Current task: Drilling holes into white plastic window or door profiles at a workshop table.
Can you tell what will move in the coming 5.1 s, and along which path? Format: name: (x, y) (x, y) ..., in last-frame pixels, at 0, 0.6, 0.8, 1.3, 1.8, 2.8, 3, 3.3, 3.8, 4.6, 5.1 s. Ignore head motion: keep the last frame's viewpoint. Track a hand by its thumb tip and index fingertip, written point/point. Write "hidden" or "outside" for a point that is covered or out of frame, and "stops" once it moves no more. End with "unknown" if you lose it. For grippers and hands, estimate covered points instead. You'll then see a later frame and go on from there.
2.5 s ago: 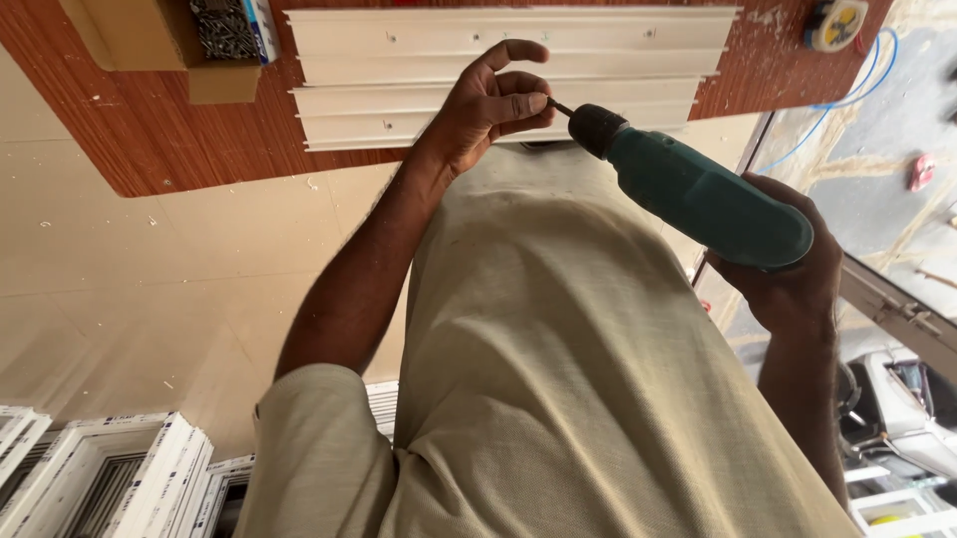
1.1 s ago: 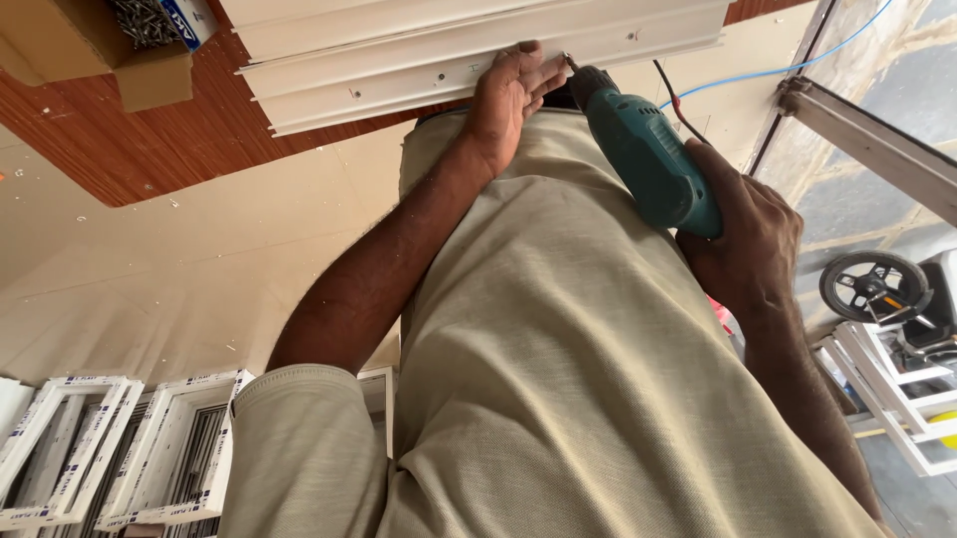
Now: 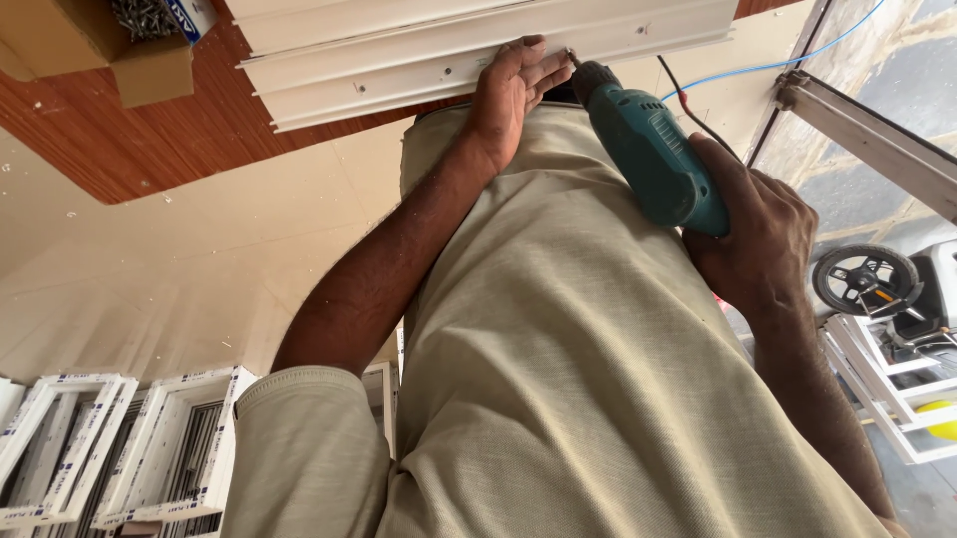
green electric drill: (653, 151) (643, 148) (647, 145) (623, 132) (618, 121) (611, 124) (610, 124) (611, 124) (600, 119) (596, 169) (596, 192)
small metal screw: (570, 52) (567, 54) (565, 51) (559, 41) (558, 39) (548, 40) (549, 39) (552, 42) (540, 49) (540, 79) (540, 100)
left hand: (532, 51)/(545, 38) (539, 55)/(546, 45) (604, 119)/(588, 63) (682, 218)/(717, 144) (677, 207)/(709, 133) (677, 208)/(702, 132) (677, 208)/(703, 131) (672, 208)/(699, 128) (668, 202)/(686, 113) (553, 68)/(528, 21) unknown
right hand: (683, 215)/(696, 139) (675, 217)/(686, 125) (673, 214)/(681, 122) (658, 218)/(690, 165) (659, 202)/(685, 162) (660, 182)/(689, 162) (661, 182)/(694, 165) (658, 175)/(693, 173) (631, 176)/(680, 158) (647, 190)/(606, 129) (655, 222)/(604, 161)

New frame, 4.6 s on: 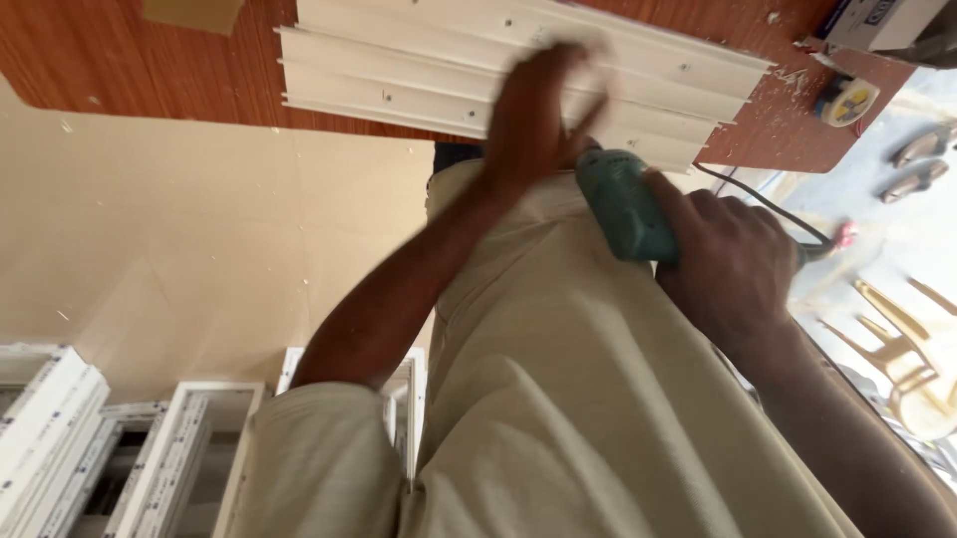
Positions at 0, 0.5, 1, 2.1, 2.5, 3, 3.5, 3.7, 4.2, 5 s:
green electric drill: (628, 206) (622, 226) (787, 243) (718, 258) (725, 183) (716, 168) (714, 162) (714, 160) (706, 156) (680, 111)
small metal screw: hidden hidden hidden (598, 122) (630, 51) (625, 48) (620, 50) (620, 51) (623, 39) (629, 16)
right hand: (667, 236)/(650, 174) (662, 266)/(642, 200) (757, 304)/(838, 248) (709, 310)/(777, 264) (717, 243)/(775, 188) (721, 227)/(770, 164) (724, 216)/(768, 158) (726, 213)/(769, 154) (728, 210)/(754, 137) (698, 202)/(724, 174)

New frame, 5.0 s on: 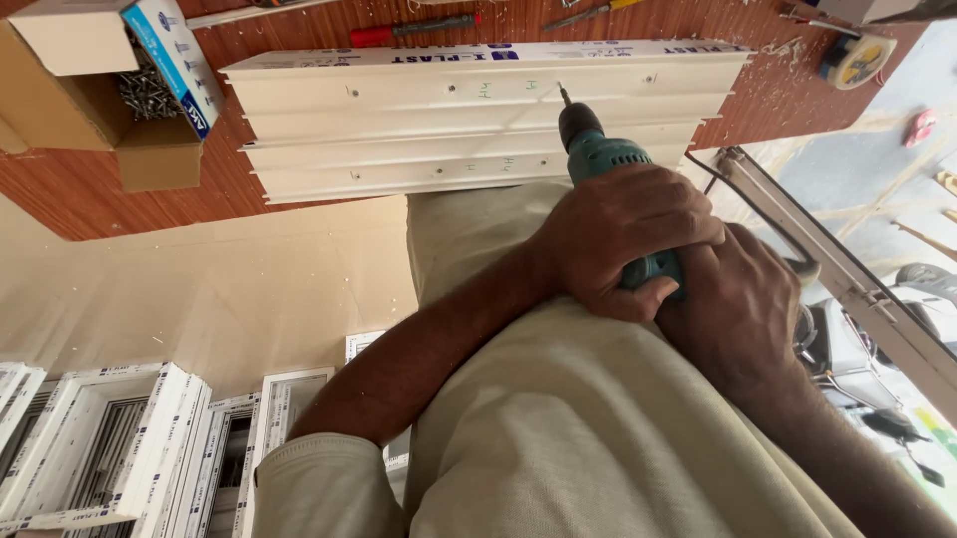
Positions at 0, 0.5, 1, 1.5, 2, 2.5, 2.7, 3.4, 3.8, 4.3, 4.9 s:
green electric drill: (621, 187) (614, 193) (611, 196) (613, 196) (612, 197) (603, 197) (603, 197) (607, 200) (606, 216) (625, 262) (651, 262)
white plastic profile: (486, 93) (486, 93) (486, 93) (486, 93) (486, 93) (486, 93) (486, 93) (486, 93) (486, 93) (486, 93) (496, 112)
small metal screw: (559, 85) (556, 89) (556, 97) (556, 99) (556, 100) (552, 103) (555, 103) (557, 111) (554, 111) (565, 113) (578, 116)
left hand: (664, 288)/(713, 232) (666, 295)/(710, 237) (666, 294)/(708, 235) (672, 297)/(707, 234) (672, 293)/(701, 232) (659, 293)/(689, 226) (660, 293)/(689, 226) (666, 298)/(688, 226) (668, 306)/(677, 236) (594, 205)/(576, 150) (528, 133)/(523, 87)
right hand: (654, 273)/(678, 242) (652, 270)/(679, 242) (653, 269)/(673, 238) (655, 266)/(679, 243) (659, 257)/(679, 242) (655, 257)/(673, 236) (655, 258)/(676, 241) (659, 260)/(677, 235) (682, 241)/(686, 247) (678, 264)/(629, 239) (708, 279)/(670, 248)

